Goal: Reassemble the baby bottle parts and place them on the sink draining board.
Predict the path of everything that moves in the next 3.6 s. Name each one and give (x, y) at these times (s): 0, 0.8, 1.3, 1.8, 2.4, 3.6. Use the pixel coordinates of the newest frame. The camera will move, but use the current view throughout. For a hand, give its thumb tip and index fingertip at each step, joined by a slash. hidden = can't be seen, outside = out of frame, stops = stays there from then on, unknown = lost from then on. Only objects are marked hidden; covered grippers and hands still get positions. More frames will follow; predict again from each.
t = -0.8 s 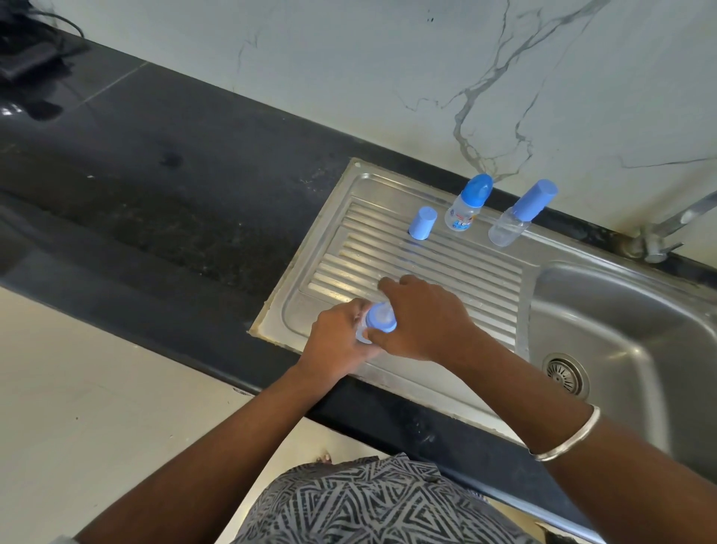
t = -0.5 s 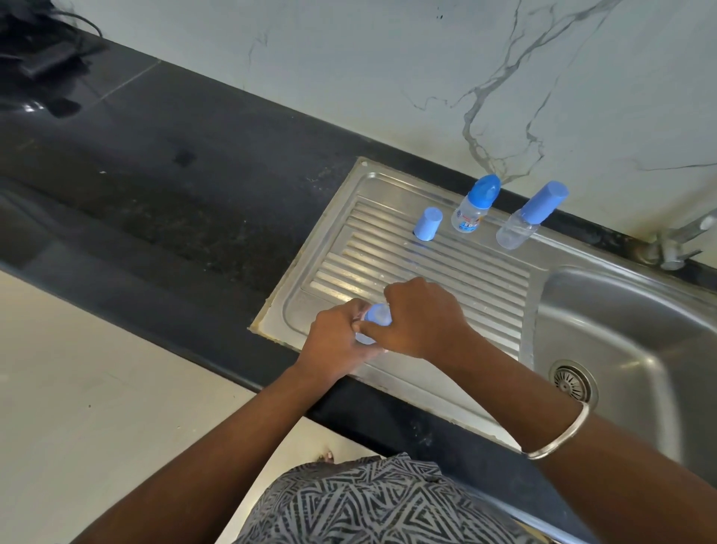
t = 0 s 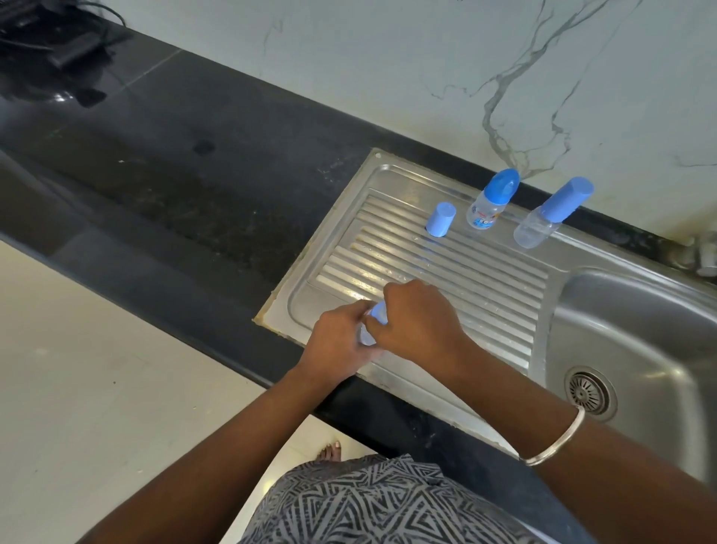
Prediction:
clear baby bottle with blue nipple ring: (373, 324) (376, 326) (377, 326) (372, 327) (372, 328) (386, 279)
light blue bottle cap: (441, 219) (429, 218) (396, 272) (383, 312) (378, 305) (382, 247)
left hand: (391, 343)/(383, 311) (396, 343)/(378, 307) (394, 344)/(379, 308) (395, 341)/(379, 320) (393, 343)/(375, 323) (399, 287)/(386, 267)
right hand: (366, 310)/(385, 303) (427, 226)/(433, 208) (385, 281)/(399, 276) (382, 322)/(378, 308) (361, 304)/(382, 299) (418, 293)/(413, 254)

